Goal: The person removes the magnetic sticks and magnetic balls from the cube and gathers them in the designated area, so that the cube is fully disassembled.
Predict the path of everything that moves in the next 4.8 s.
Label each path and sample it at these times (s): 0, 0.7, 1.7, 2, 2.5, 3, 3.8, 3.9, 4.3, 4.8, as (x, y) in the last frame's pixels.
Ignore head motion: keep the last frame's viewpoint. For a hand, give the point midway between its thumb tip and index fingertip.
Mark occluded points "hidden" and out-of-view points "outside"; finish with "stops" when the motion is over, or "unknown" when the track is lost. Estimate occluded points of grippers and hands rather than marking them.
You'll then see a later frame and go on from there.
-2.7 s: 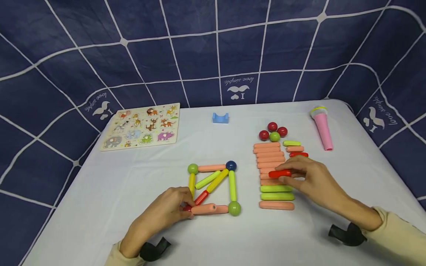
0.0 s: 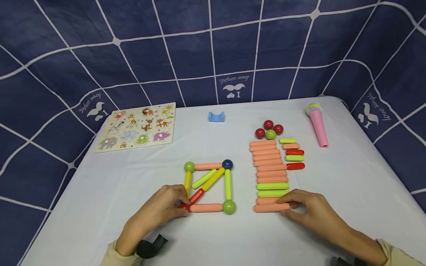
long peach magnetic stick: (272, 208) (259, 208) stops
green magnetic ball: (229, 207) (229, 207) (234, 210) (256, 169) (291, 129) stops
long peach magnetic stick: (206, 208) (206, 208) (206, 208) (206, 208) (206, 208) (206, 208) (201, 213) (204, 215) (226, 212) (303, 172)
right hand: (279, 212) (249, 189) (230, 214) (252, 172) (290, 127) unknown

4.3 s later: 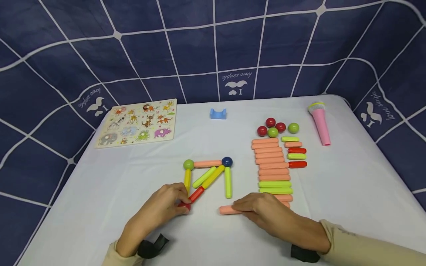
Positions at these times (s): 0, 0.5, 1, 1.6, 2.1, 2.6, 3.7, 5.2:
long peach magnetic stick: (231, 210) (307, 170) stops
long lime magnetic stick: (228, 183) (228, 183) (228, 183) (228, 183) (237, 181) (234, 171) (304, 179) (307, 179)
red magnetic ball: (186, 206) (186, 206) (186, 206) (185, 207) (185, 206) (186, 206) (186, 206) (208, 218)
long yellow magnetic stick: (187, 181) (187, 181) (187, 181) (187, 181) (187, 181) (187, 181) (187, 181) (197, 197)
short red magnetic stick: (196, 194) (196, 194) (196, 194) (196, 194) (196, 194) (196, 194) (196, 194) (213, 193)
green magnetic ball: (188, 165) (188, 165) (188, 165) (188, 165) (188, 165) (188, 165) (188, 165) (187, 180)
right hand: (235, 215) (312, 176) (308, 173) (225, 168) (228, 172) (231, 173) (299, 179) (204, 218)

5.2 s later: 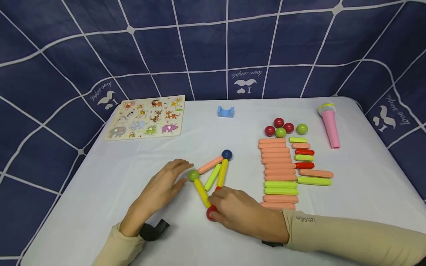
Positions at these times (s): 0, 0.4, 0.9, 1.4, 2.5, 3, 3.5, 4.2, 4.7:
red magnetic ball: (212, 214) (218, 208) (229, 192) (233, 196) (311, 135) (312, 138) stops
long yellow magnetic stick: (202, 193) (201, 196) (211, 196) (214, 198) (213, 199) (213, 199) (211, 198) (221, 202) (305, 182)
long yellow magnetic stick: (222, 173) (210, 170) (200, 171) (205, 172) stops
long lime magnetic stick: (212, 177) (206, 180) stops
green magnetic ball: (193, 175) (184, 187) (190, 201) (192, 199) (191, 199) (191, 198) stops
long peach magnetic stick: (210, 165) (196, 168) (186, 176) (191, 176) stops
dark blue magnetic ball: (227, 154) (205, 152) (184, 162) (190, 160) stops
right hand: (208, 214) (217, 213) (226, 196) (230, 199) (310, 133) (287, 136) (216, 194) (228, 205) (310, 190)

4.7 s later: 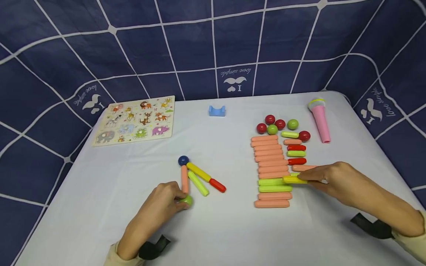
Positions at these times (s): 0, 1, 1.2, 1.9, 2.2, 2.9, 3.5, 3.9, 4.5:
long yellow magnetic stick: (298, 180) (311, 186) stops
short red magnetic stick: (218, 185) (217, 186) (215, 185) (234, 180) (286, 164) (316, 155) (321, 158) stops
long yellow magnetic stick: (198, 172) (198, 172) (198, 172) (198, 172) (198, 172) (198, 172) (198, 172) (195, 170) (226, 160)
right hand: (303, 186) (220, 186) (211, 188) (233, 182) (284, 168) (307, 151) (195, 166) (190, 171) (224, 161)

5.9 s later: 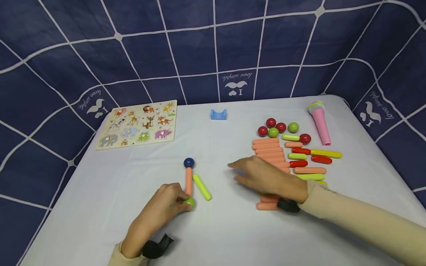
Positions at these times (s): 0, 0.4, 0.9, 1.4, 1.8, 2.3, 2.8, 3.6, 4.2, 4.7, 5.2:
long lime magnetic stick: (202, 187) (198, 183) (225, 177) (308, 160) (326, 165) (331, 166) stops
green magnetic ball: (190, 203) (189, 203) (189, 204) (191, 204) (191, 203) (189, 204) (206, 201) (219, 199) (255, 150) (307, 125) hidden
long peach magnetic stick: (189, 182) (189, 182) (189, 182) (189, 182) (189, 182) (189, 182) (197, 183) (200, 194) stops
dark blue magnetic ball: (189, 163) (189, 163) (189, 163) (189, 163) (189, 163) (189, 163) (188, 167) (182, 185) (178, 198) stops
left hand: (188, 207) (187, 207) (187, 207) (188, 207) (188, 206) (187, 207) (191, 187) (188, 195) (186, 201) (178, 205) (180, 204)
right hand: (232, 174) (196, 191) (227, 179) (309, 163) (328, 166) (277, 159) (223, 183) (215, 203) (252, 152) (307, 123) (285, 121)

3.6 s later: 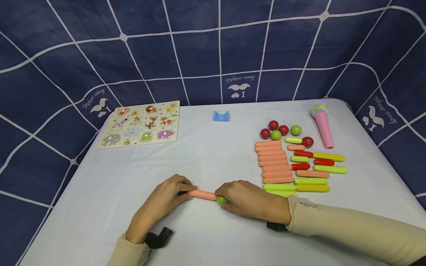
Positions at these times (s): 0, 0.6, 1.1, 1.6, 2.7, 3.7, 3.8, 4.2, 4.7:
green magnetic ball: (222, 199) (259, 152) (310, 128) hidden (309, 132) stops
long peach magnetic stick: (202, 195) (201, 197) (201, 197) (204, 197) (254, 161) (317, 195) stops
dark blue magnetic ball: (185, 185) (180, 198) (179, 200) (181, 199) (190, 199) (191, 198) (191, 199) (197, 202) (223, 169)
left hand: (190, 196) (188, 202) (180, 205) (182, 204) (191, 202) (191, 202) (191, 202) (198, 204) (202, 200)
right hand: (218, 204) (255, 153) (309, 125) (289, 123) (257, 167) (323, 200) (320, 200) (240, 199) (196, 213)

